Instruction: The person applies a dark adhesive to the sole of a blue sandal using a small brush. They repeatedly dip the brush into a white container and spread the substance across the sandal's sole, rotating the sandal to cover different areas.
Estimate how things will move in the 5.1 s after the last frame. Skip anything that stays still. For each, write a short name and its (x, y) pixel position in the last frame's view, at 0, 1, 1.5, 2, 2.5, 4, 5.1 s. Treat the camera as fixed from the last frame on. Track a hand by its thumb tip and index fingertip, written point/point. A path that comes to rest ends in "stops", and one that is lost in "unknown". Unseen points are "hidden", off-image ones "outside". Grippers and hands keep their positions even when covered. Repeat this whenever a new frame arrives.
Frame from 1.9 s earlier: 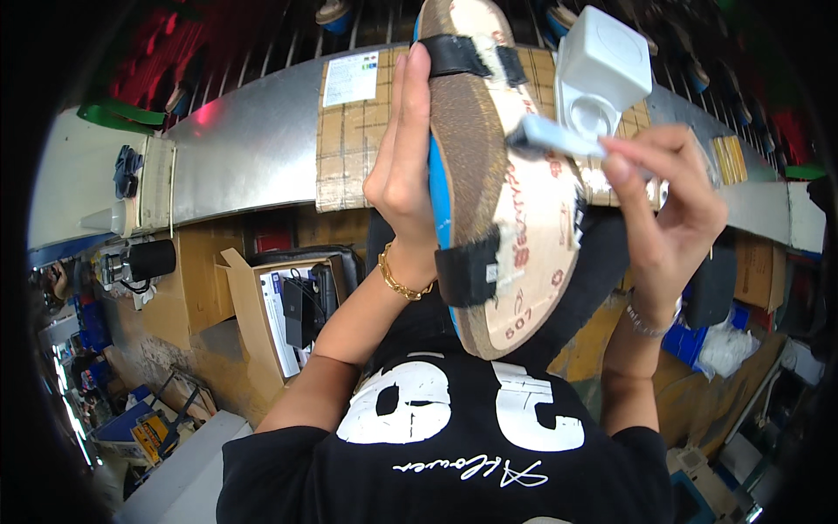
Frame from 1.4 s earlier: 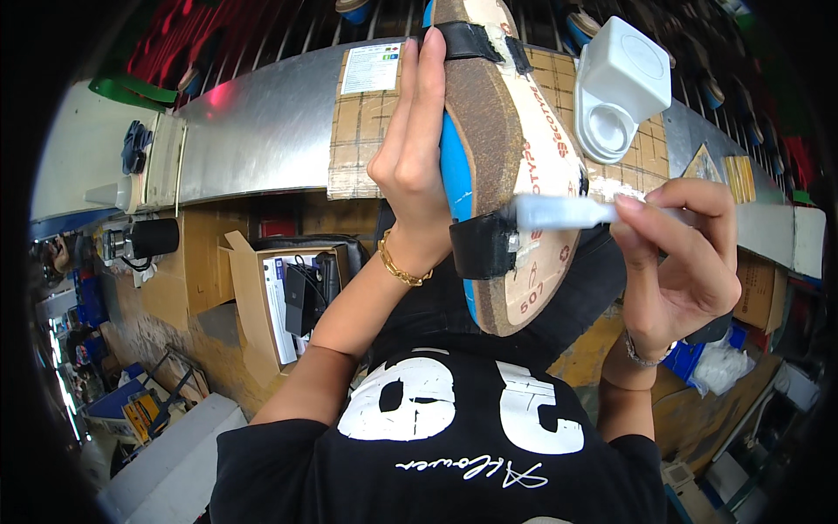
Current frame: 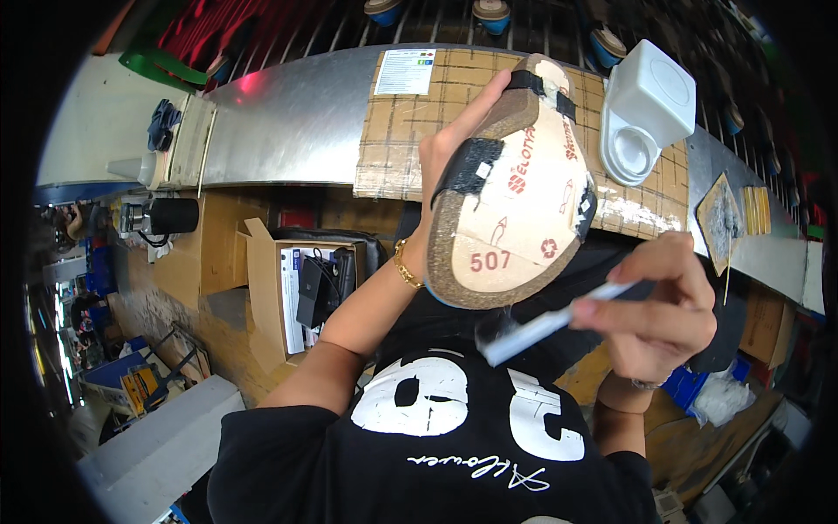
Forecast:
cork-soled sandal with black straps on blue last: (513, 190) (458, 196) (438, 174) (519, 200) (590, 215) (573, 217) (528, 201)
small pale blue glue brush: (553, 322) (623, 322) (647, 168) (697, 151) (653, 162) (633, 184) (593, 278)
left hand: (523, 148)/(504, 77) (488, 186)/(479, 105) (357, 91)/(509, 104) (449, 110)/(537, 137) (511, 136)/(604, 184) (499, 97)/(600, 144) (395, 87)/(485, 79)
right hand: (580, 305)/(585, 292) (629, 295)/(641, 271) (663, 179)/(665, 176) (701, 177)/(713, 164) (673, 185)/(685, 165) (659, 198)/(671, 176) (613, 288)/(622, 248)

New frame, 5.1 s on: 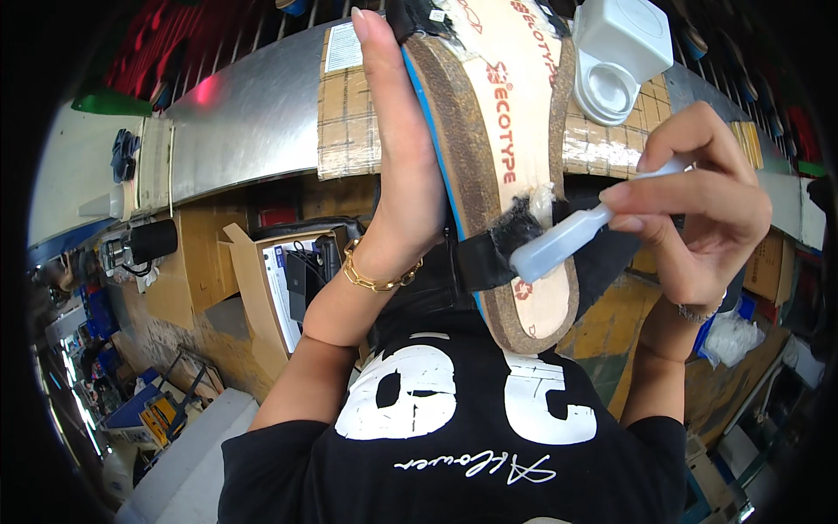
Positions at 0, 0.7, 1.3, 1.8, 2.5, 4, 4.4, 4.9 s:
cork-soled sandal with black straps on blue last: (500, 151) (499, 141) (400, 90) (410, 90) (455, 122) (332, 98) (194, 35) (195, 50)
cork-soled sandal with black straps on blue last: (292, 5) (292, 5) (292, 5) (292, 5) (292, 5) (292, 5) (292, 5) outside
small pale blue glue brush: (587, 227) (592, 271) (577, 189) (557, 236) (563, 253) (512, 108) (604, 108) (562, 109)
left hand: (326, 52)/(433, 30) (333, 51)/(443, 31) (264, 94)/(282, 37) (300, 95)/(259, 71) (327, 26)/(454, 15) (284, 63)/(354, 49) (183, 49)/(213, 33) outside
right hand: (611, 235)/(616, 188) (616, 242)/(611, 206) (594, 203)/(609, 170) (594, 233)/(593, 204) (582, 252)/(586, 232) (540, 108)/(537, 86) (603, 125)/(603, 106) (576, 122)/(573, 100)

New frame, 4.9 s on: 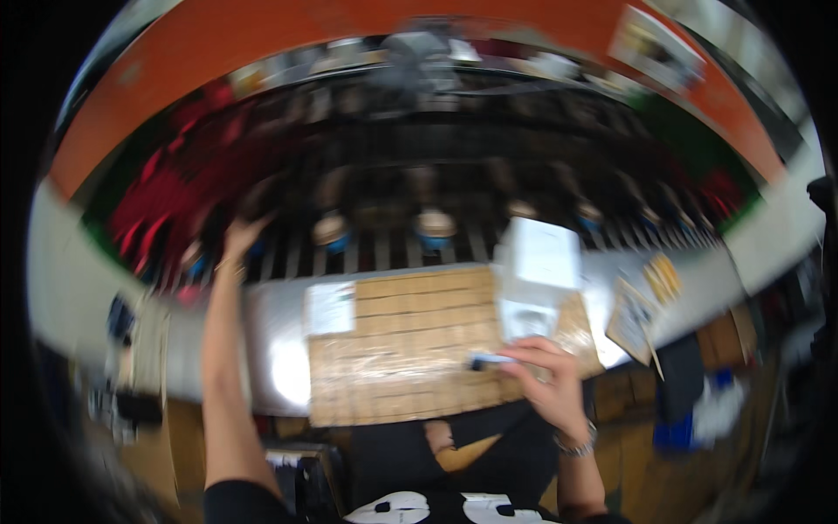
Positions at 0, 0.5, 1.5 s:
cork-soled sandal with black straps on blue last: (257, 220) (216, 222) (460, 424)
small pale blue glue brush: (498, 360) (574, 335) (565, 320)
left hand: (273, 213)/(254, 192) (192, 256)/(245, 235) (467, 407)/(421, 365)
right hand: (509, 367)/(505, 351) (588, 347)/(589, 335) (582, 330)/(584, 317)

